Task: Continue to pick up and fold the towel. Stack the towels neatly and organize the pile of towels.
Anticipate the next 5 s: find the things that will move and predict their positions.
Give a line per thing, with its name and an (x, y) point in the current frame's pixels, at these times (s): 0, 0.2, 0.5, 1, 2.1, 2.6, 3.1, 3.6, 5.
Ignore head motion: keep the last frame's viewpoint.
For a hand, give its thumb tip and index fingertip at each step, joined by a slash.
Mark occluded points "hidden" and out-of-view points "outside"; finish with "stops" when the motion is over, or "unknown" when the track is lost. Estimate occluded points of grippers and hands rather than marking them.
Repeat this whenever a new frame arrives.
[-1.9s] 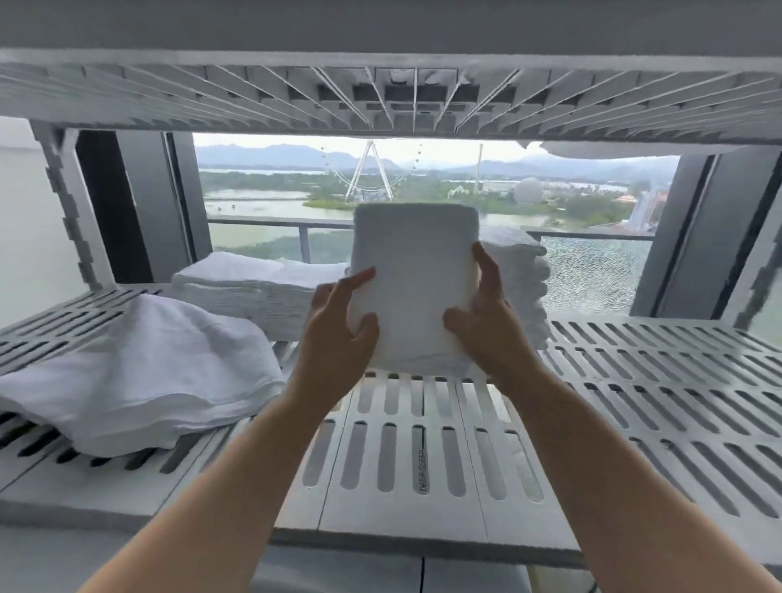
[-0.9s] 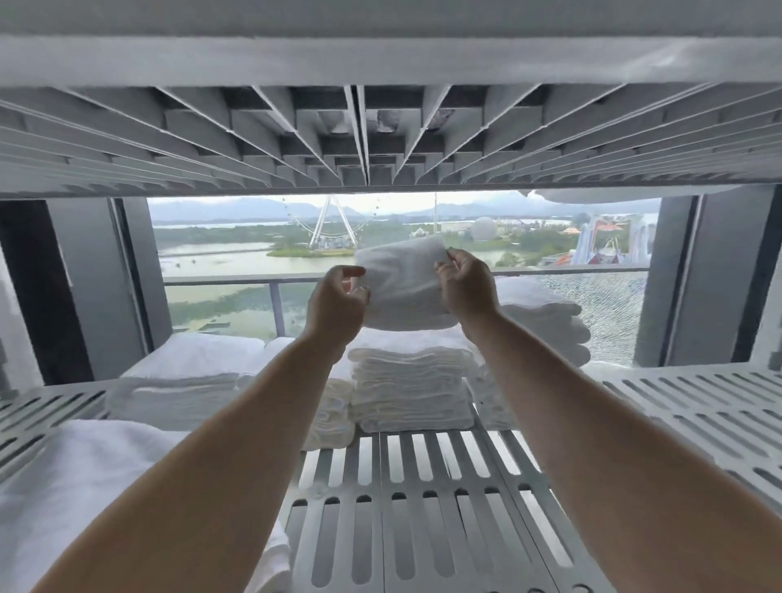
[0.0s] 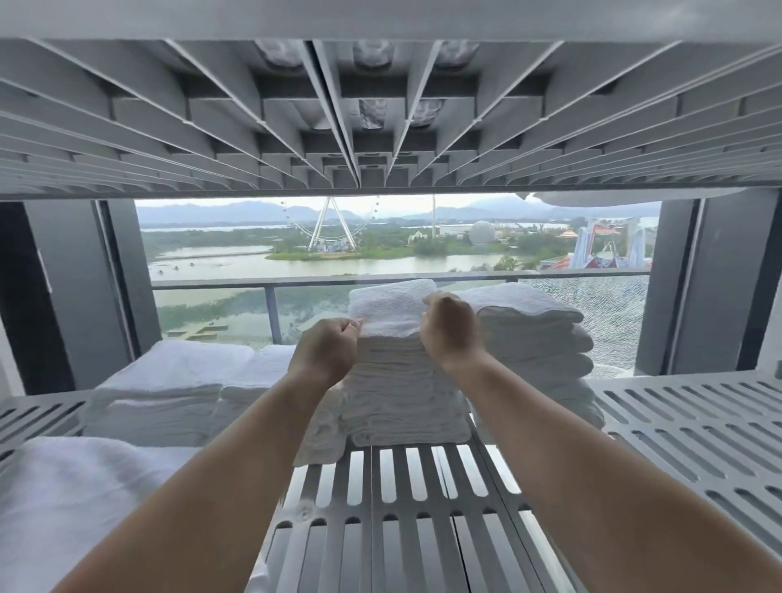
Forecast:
white towel: (79, 507) (79, 507) (79, 507) (149, 562) (297, 547) (436, 525) (553, 531) (545, 526) (593, 511)
left hand: (354, 319)/(366, 336) (332, 335)/(344, 353) (295, 362)/(308, 370) (178, 456)/(183, 436) (277, 417)/(279, 439) (415, 398)/(426, 409) (654, 473)/(638, 471) (654, 446)/(658, 456) (699, 487)/(626, 419)
right hand: (438, 313)/(432, 307) (400, 318)/(390, 315) (320, 375)/(313, 378) (189, 508)/(247, 525) (371, 423)/(365, 438) (563, 442)/(553, 458) (713, 486)/(689, 479) (685, 495)/(643, 476) outside

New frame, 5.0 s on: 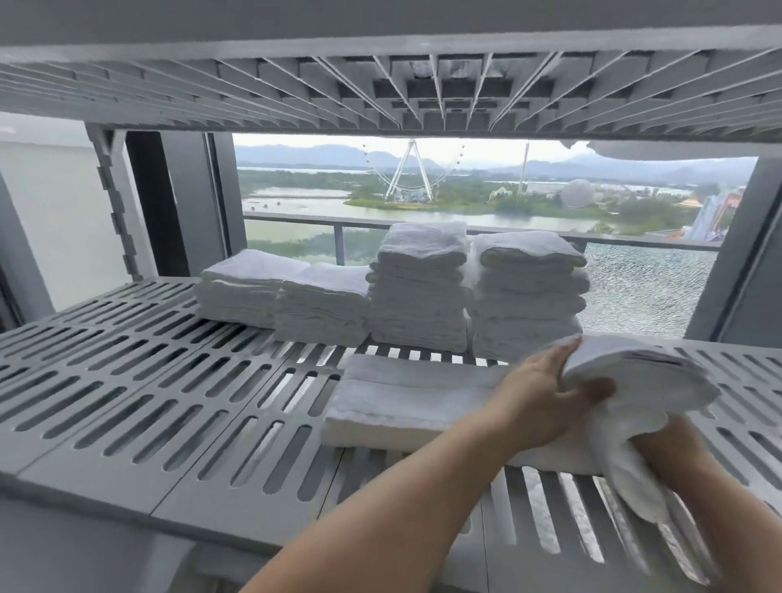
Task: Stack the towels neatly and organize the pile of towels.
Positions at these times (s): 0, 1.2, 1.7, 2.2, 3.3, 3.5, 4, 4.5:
white towel: (544, 410) (592, 435) (576, 427) (597, 442) (540, 426) (526, 427) (543, 439) (552, 459)
left hand: (607, 383)/(577, 336) (617, 420)/(600, 427) (569, 371)/(563, 394) (586, 362)/(574, 391) (521, 329)/(526, 313) (491, 364)/(492, 351) (525, 409)/(517, 402) (539, 436)/(522, 435)
right hand: (611, 453)/(646, 451) (694, 405)/(692, 421) (712, 395)/(710, 417) (745, 408)/(734, 433) (699, 363)/(707, 352) (651, 378)/(691, 354) (603, 408)/(589, 401) (610, 438)/(594, 421)

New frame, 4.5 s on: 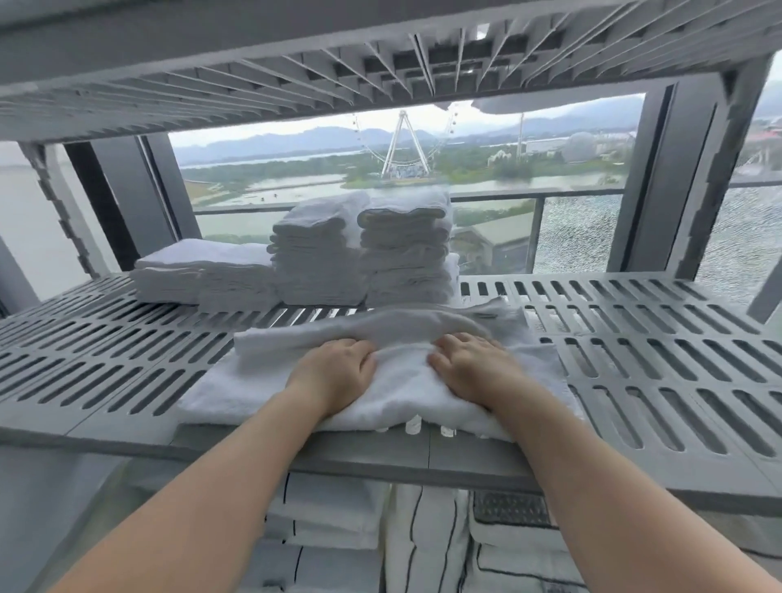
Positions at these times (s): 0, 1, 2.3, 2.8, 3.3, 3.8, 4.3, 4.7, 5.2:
white towel: (391, 373) (373, 402) (400, 393) (386, 398) (394, 393) (372, 391) (367, 403) (357, 412) (358, 410)
left hand: (372, 354)/(372, 359) (359, 366)/(361, 338) (325, 298)/(326, 290) (329, 316)/(323, 307) (308, 322)/(320, 317) (282, 335)/(304, 322) (262, 354)/(279, 351) (214, 353)/(239, 355) (308, 412)/(330, 385)
right hand: (431, 351)/(435, 343) (473, 352)/(467, 353) (514, 303)/(509, 307) (500, 312)/(496, 302) (505, 314)/(504, 302) (526, 345)/(514, 332) (553, 378)/(534, 358) (566, 405)/(548, 393) (547, 425)/(537, 413)

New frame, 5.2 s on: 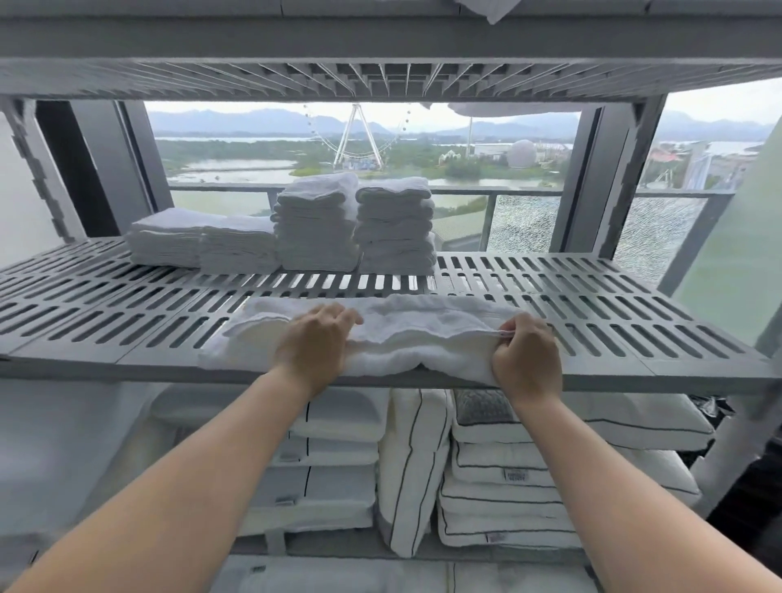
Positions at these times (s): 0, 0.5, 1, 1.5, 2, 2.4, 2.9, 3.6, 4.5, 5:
white towel: (379, 336) (386, 343) (380, 343) (382, 346) (378, 342) (373, 344) (375, 342) (354, 337) (293, 331) (281, 337)
left hand: (340, 337)/(356, 318) (357, 350)/(361, 346) (387, 376)/(379, 357) (248, 345)/(274, 333) (393, 329)/(400, 328) (430, 350)/(422, 320) (432, 353)/(424, 323) (367, 356)/(365, 330) (220, 289)/(247, 304) (228, 315)/(252, 311)
right hand: (516, 340)/(509, 333) (513, 353)/(509, 349) (471, 332)/(471, 327) (426, 348)/(423, 338) (440, 342)/(434, 359) (493, 366)/(464, 408) (477, 319)/(488, 327) (434, 277)/(450, 276) (246, 335)/(251, 316) (267, 336)/(287, 320)

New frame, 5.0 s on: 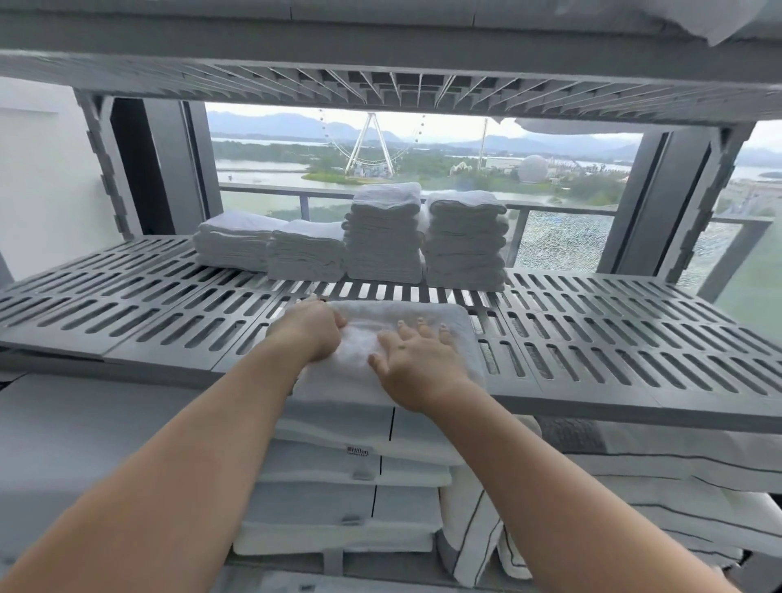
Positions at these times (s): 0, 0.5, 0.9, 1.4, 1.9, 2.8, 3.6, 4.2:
white towel: (379, 351) (400, 351) (396, 337) (368, 322) (304, 260) (319, 194) (323, 212) (315, 212)
left hand: (325, 326)/(343, 321) (377, 313)/(371, 308) (332, 321)/(351, 304) (338, 309)/(339, 287) (274, 249)/(275, 221) (280, 193)/(285, 174) (290, 222)/(307, 213) (282, 216)/(296, 206)
right hand: (375, 351)/(385, 334) (392, 371)/(382, 332) (442, 319)/(437, 321) (390, 303)/(390, 269) (320, 245)/(322, 203) (333, 187)/(343, 161) (337, 229)/(327, 206) (336, 220)/(333, 214)

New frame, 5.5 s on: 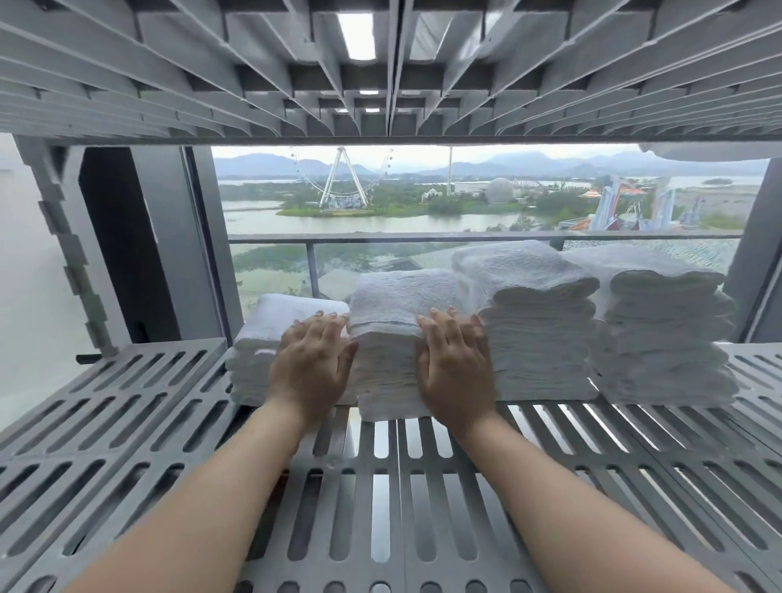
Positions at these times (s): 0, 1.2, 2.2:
left hand: (352, 339)/(342, 322) (455, 343)/(450, 320) (547, 302)/(532, 279)
right hand: (424, 342)/(423, 322) (499, 348)/(510, 291) (564, 330)/(589, 276)

